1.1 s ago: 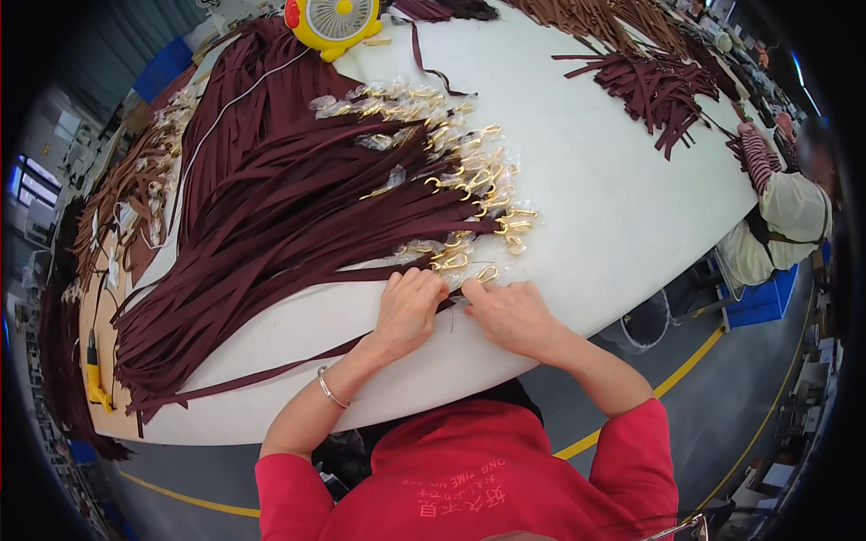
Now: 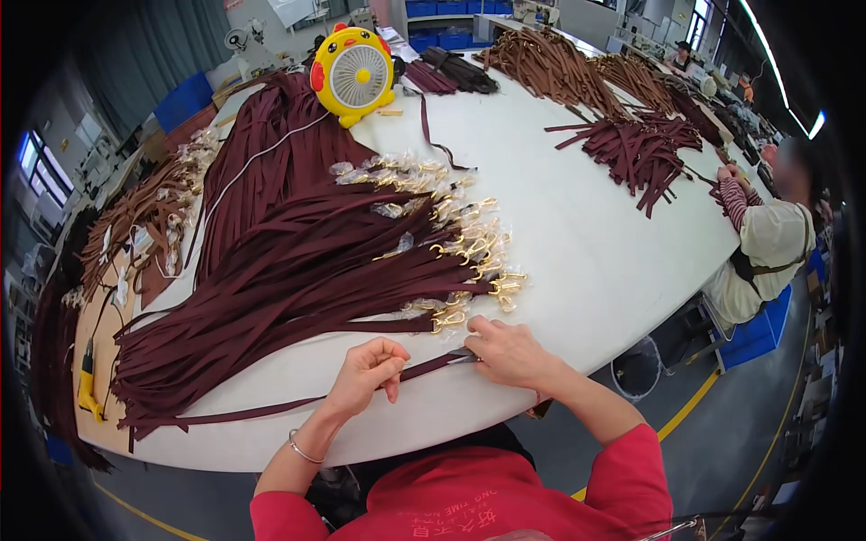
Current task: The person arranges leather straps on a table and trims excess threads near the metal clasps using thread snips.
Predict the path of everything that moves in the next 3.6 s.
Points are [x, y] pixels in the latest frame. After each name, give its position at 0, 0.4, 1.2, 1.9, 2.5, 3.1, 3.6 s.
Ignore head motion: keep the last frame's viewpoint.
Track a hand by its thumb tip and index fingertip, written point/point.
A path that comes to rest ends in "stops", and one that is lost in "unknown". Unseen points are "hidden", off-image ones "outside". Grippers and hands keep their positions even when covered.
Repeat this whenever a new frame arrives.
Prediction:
metal thread snips with orange cord: [465, 357] [484, 337] [494, 348] [492, 348] [712, 499] [726, 460] [723, 459]
maroon strap with gold clasp: [315, 399] [305, 389] [298, 395] stops
left hand: [399, 360]/[405, 359] [362, 361]/[373, 364] [351, 364]/[363, 365] [349, 365]/[354, 360] [348, 364]/[357, 356] [351, 367]/[361, 359] [350, 367]/[363, 363]
right hand: [479, 357]/[476, 345] [497, 343]/[487, 333] [502, 354]/[494, 341] [501, 354]/[494, 341] [655, 505]/[705, 471] unknown

